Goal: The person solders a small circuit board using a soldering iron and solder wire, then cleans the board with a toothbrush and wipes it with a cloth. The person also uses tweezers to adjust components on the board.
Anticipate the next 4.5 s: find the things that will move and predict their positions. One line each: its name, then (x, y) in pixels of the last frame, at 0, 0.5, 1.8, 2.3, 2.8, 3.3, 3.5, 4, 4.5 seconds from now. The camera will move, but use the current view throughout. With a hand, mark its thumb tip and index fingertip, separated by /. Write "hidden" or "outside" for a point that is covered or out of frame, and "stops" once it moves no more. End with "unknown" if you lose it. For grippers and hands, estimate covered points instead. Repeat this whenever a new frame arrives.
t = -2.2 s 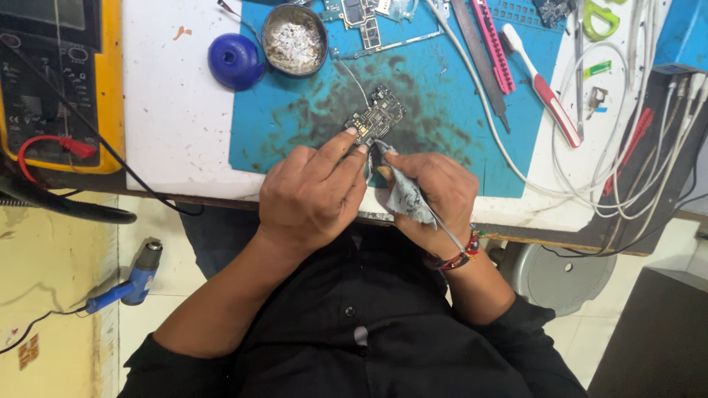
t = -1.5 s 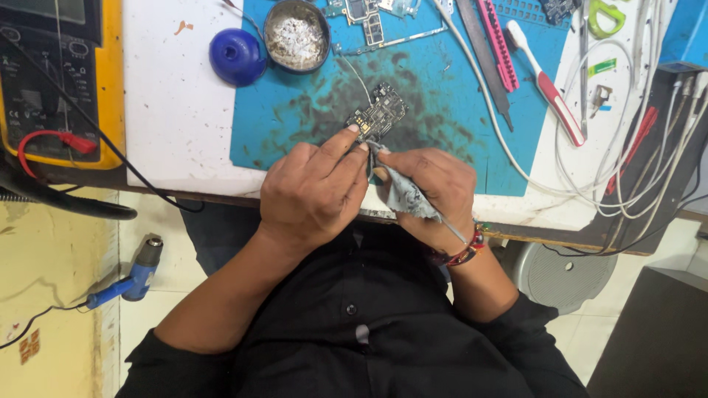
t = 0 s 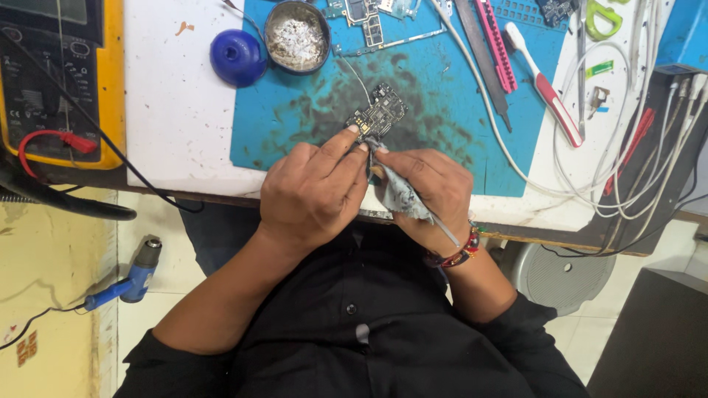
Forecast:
stained light blue cloth: (398, 190) (404, 193) (412, 192) (403, 190) (406, 188) (457, 185) (445, 210) (230, 169) (178, 139)
metal tweezers: (420, 202) (425, 202) (432, 202) (423, 200) (426, 200) (471, 199) (457, 225) (577, 197) (442, 243)
left hand: (359, 164)/(361, 149) (358, 164)/(360, 149) (359, 163)/(361, 148) (357, 162)/(359, 147) (357, 160)/(360, 146) (373, 176)/(371, 152) (378, 221)/(385, 197) (241, 205)/(238, 217) (381, 235)/(379, 218)
right hand: (385, 185)/(379, 152) (387, 185)/(383, 152) (392, 176)/(395, 160) (385, 182)/(389, 155) (381, 165)/(389, 150) (417, 171)/(423, 158) (425, 218)/(398, 202) (611, 195)/(537, 171) (411, 241)/(406, 225)

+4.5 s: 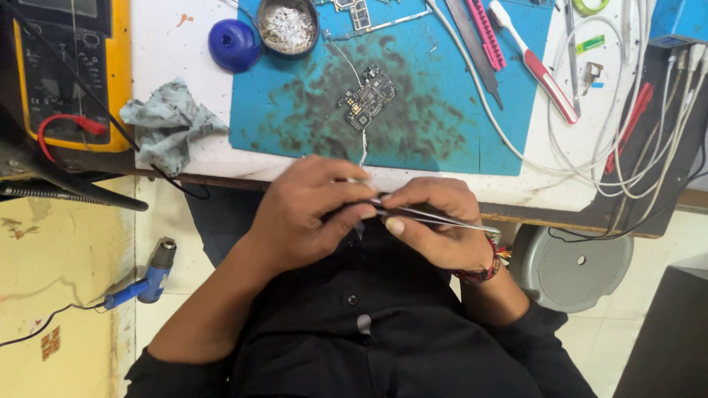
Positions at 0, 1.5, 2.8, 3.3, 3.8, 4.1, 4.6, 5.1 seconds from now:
metal tweezers: (426, 217) (417, 168) (419, 167) (417, 166) (414, 164) (417, 165) (435, 157) (431, 151)
left hand: (364, 208)/(361, 190) (358, 150)/(355, 130) (361, 150)/(357, 131) (360, 150)/(357, 131) (360, 150)/(357, 131) (361, 151)/(357, 132) (369, 136)/(359, 89) (341, 128)/(341, 92)
right hand: (398, 218)/(392, 202) (392, 150)/(395, 137) (392, 149)/(398, 135) (390, 151)/(395, 134) (390, 149)/(394, 133) (391, 149)/(396, 133) (419, 147)/(428, 128) (406, 143)/(411, 124)

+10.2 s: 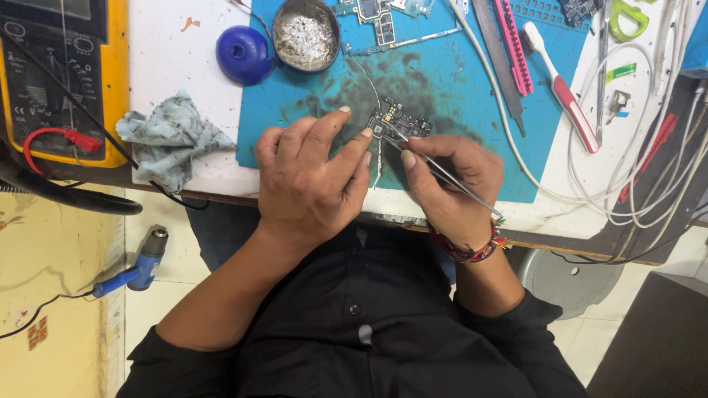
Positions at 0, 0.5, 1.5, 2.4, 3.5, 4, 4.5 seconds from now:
small black circuit board: (400, 125) (401, 124) (405, 122) (410, 127) (403, 118) (393, 108) (393, 108)
metal tweezers: (444, 172) (443, 171) (445, 169) (428, 252) (265, 125) (271, 141) (287, 148)
left hand: (365, 157)/(366, 132) (364, 157)/(366, 130) (366, 154)/(368, 130) (380, 242)/(397, 217) (343, 153)/(327, 131) (348, 141)/(330, 129) (352, 151)/(332, 135)
right hand: (411, 154)/(416, 142) (411, 152)/(414, 140) (412, 152)/(416, 140) (387, 244)/(406, 234) (392, 148)/(432, 104) unknown

